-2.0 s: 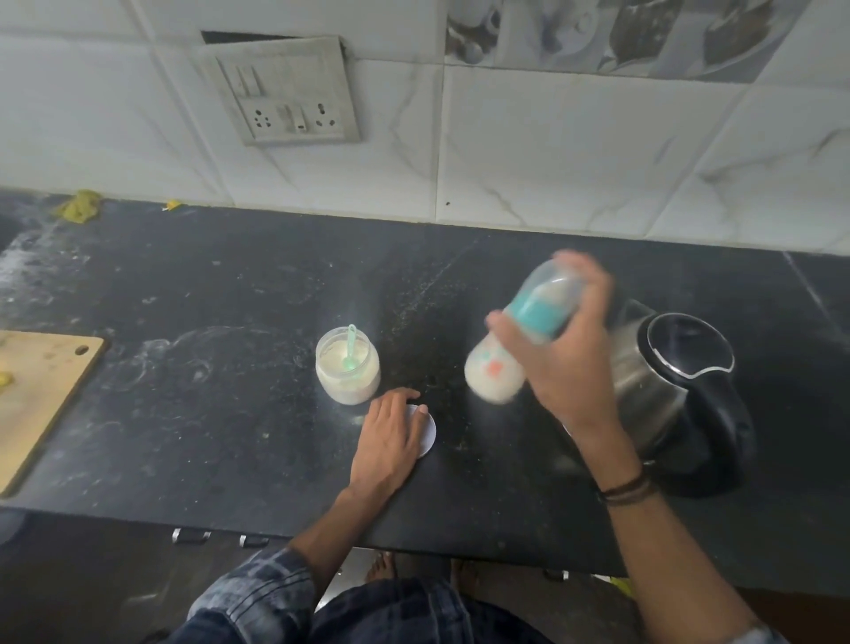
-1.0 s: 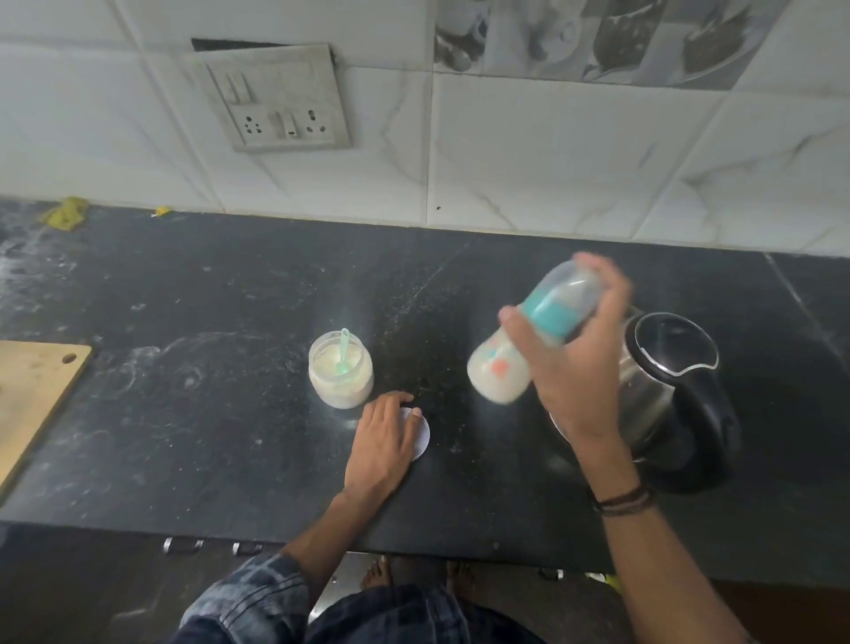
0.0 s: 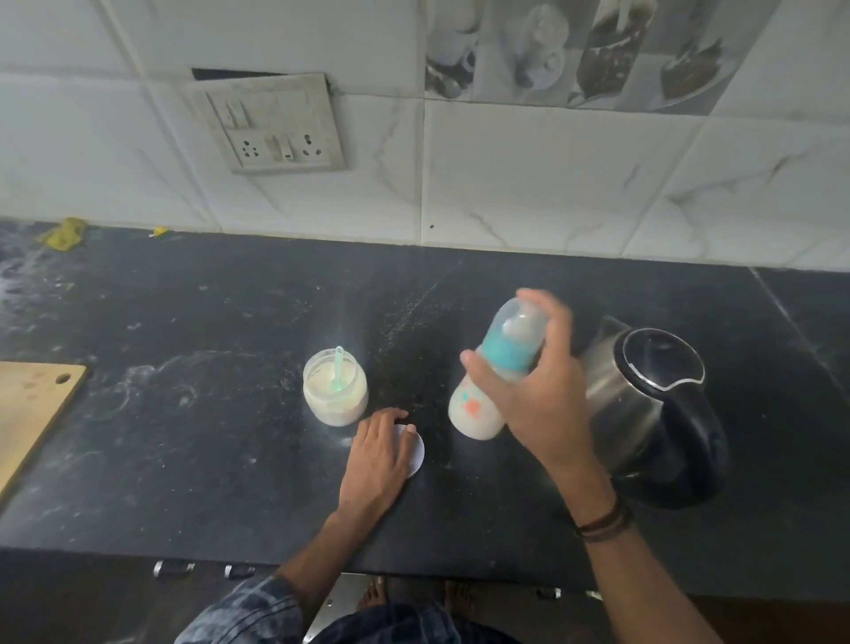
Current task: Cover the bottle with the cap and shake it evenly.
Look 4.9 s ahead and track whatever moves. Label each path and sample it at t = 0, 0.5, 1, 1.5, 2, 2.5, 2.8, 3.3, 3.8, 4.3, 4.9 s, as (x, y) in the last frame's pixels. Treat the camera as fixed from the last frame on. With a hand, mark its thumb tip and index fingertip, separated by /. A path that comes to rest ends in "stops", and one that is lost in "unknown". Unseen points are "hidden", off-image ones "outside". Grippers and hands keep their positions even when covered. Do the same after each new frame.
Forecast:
baby bottle with teal collar and clear cap: (498, 369) (591, 347) (513, 367) (563, 353) (504, 370) (482, 411) (483, 417) (484, 427) (485, 417) (517, 366) (635, 333)
right hand: (473, 350)/(540, 289) (545, 326)/(653, 300) (490, 346)/(566, 293) (526, 337)/(625, 305) (478, 355)/(542, 299) (454, 418)/(485, 365) (450, 427)/(490, 373) (453, 453)/(519, 382) (453, 445)/(506, 378) (484, 368)/(580, 299) (556, 318)/(668, 302)

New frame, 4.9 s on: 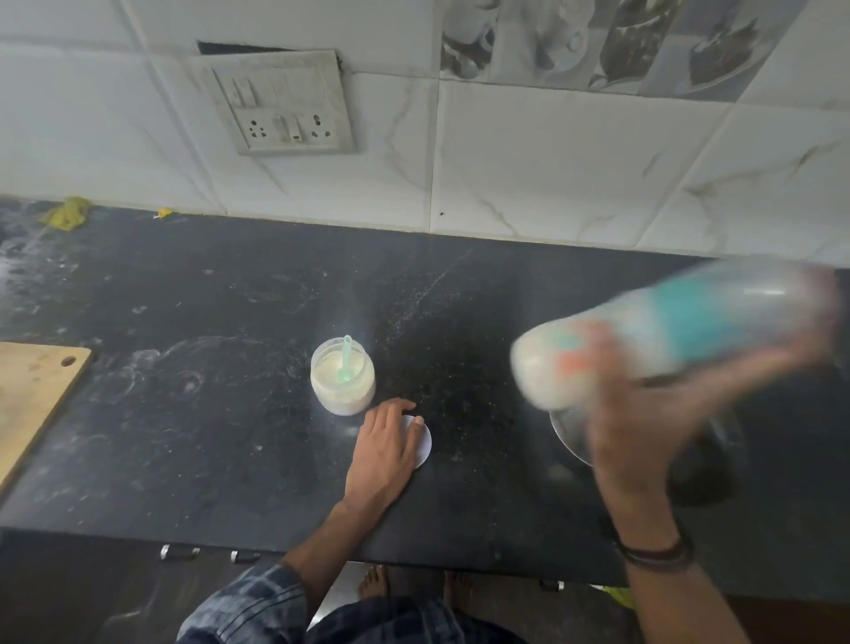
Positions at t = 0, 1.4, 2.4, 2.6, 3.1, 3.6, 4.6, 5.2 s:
baby bottle with teal collar and clear cap: (660, 332) (563, 344) (550, 342) (671, 338) (537, 356) (711, 339) (641, 336) (546, 358)
right hand: (579, 315)/(694, 300) (535, 334)/(650, 274) (525, 326)/(639, 274) (616, 306)/(745, 320) (505, 346)/(606, 291) (644, 302)/(782, 324) (599, 319)/(728, 297) (514, 343)/(613, 293)

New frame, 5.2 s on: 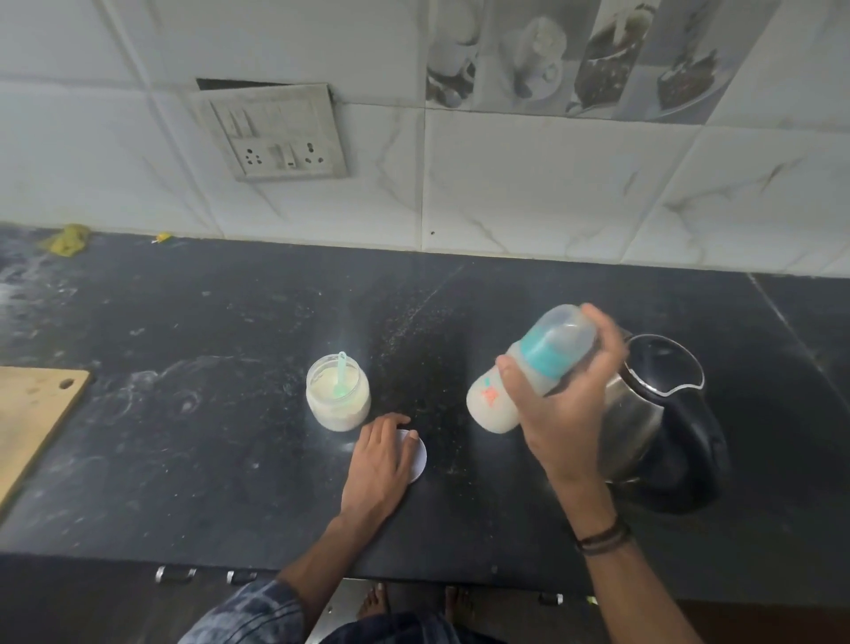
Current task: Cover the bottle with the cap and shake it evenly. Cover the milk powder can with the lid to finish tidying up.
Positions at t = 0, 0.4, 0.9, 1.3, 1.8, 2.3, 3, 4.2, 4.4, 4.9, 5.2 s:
baby bottle with teal collar and clear cap: (531, 368) (493, 382) (472, 395) (468, 404) (461, 401) stops
round pale lavender lid: (408, 455) (408, 455) (408, 455) (408, 455) (408, 455) (395, 456) (374, 400) (328, 373) stops
left hand: (410, 435)/(407, 423) (407, 435)/(405, 423) (407, 432)/(405, 420) (411, 433)/(407, 421) (357, 455)/(355, 441) (285, 440)/(257, 416) (309, 422)/(294, 371) (349, 416)/(323, 364) stops
right hand: (501, 354)/(591, 305) (463, 388)/(517, 332) (449, 406)/(487, 347) (441, 428)/(478, 358) (412, 503)/(426, 455) (377, 487)/(403, 435) (361, 429)/(376, 366) (317, 398)/(320, 345) (304, 394)/(328, 344) (305, 395)/(324, 348) (293, 381)/(342, 343)

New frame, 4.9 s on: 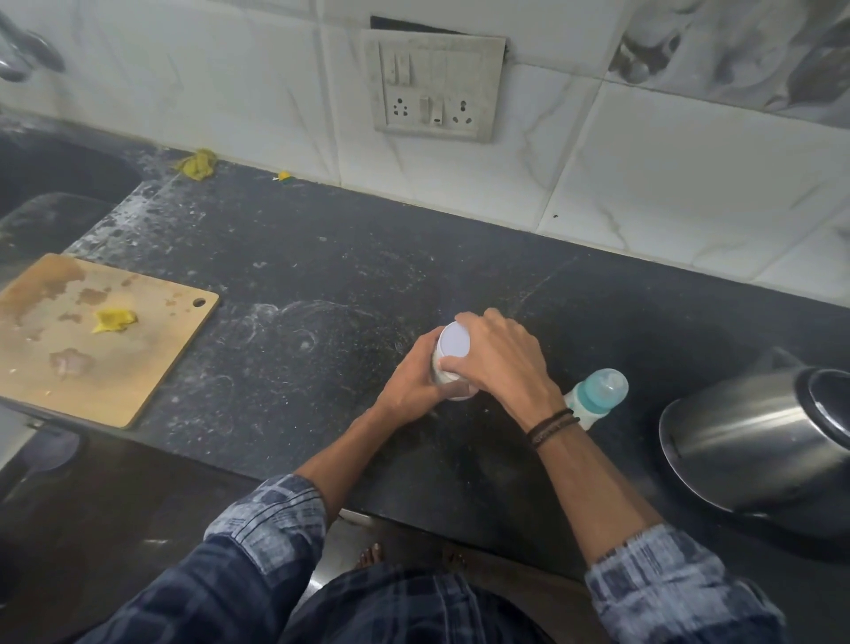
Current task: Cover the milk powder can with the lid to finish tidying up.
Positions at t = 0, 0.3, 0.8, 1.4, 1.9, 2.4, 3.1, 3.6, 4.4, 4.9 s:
right hand: (441, 360)/(460, 316) (430, 344)/(478, 315) (449, 372)/(455, 317) (442, 362)/(466, 318) (461, 375)/(447, 324) (443, 355)/(472, 327) (443, 353)/(474, 327) (459, 382)/(442, 331) (441, 356)/(470, 324) (433, 339)/(470, 337)

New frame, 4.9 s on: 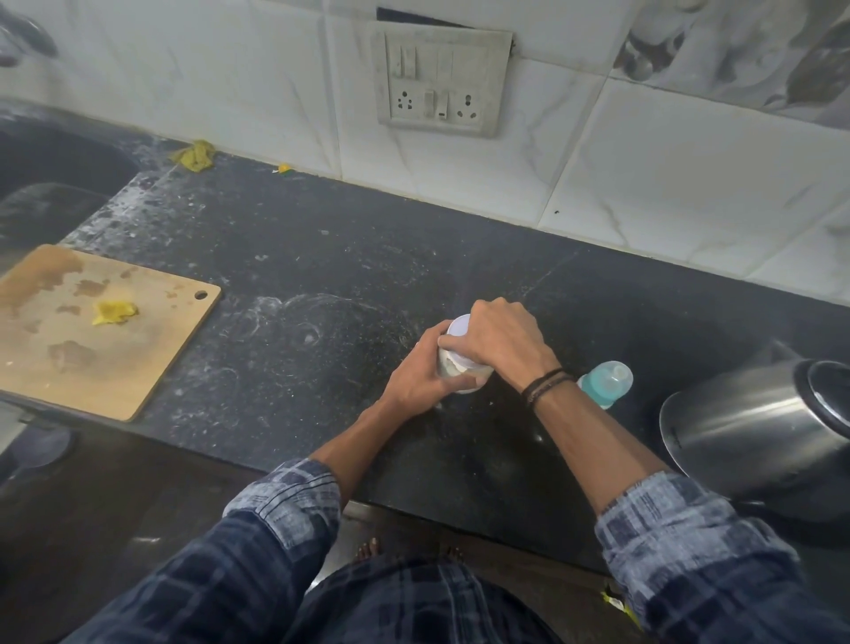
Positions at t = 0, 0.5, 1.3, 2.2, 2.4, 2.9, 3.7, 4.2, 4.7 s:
left hand: (478, 377)/(460, 324) (488, 386)/(477, 327) (484, 381)/(481, 322) (485, 384)/(474, 326) (485, 384)/(475, 325) (487, 385)/(474, 321) (499, 374)/(463, 321) (489, 383)/(464, 324) (490, 380)/(472, 317)
right hand: (441, 332)/(477, 331) (466, 367)/(467, 325) (490, 368)/(446, 339) (453, 354)/(468, 312) (454, 355)/(468, 315) (446, 346)/(472, 312) (443, 339)/(482, 312) (454, 352)/(472, 312) (488, 364)/(444, 326)

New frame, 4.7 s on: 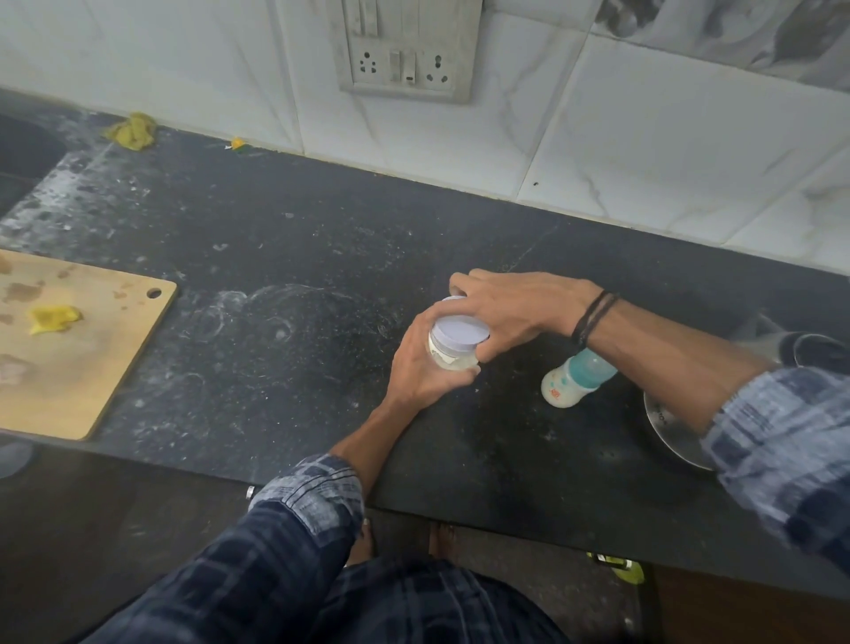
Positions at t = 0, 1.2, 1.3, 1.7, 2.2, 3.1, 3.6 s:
right hand: (473, 354)/(425, 317) (438, 345)/(490, 321) (446, 357)/(456, 299) (445, 350)/(445, 292) (434, 351)/(448, 306) (427, 350)/(457, 297) (430, 342)/(445, 302)

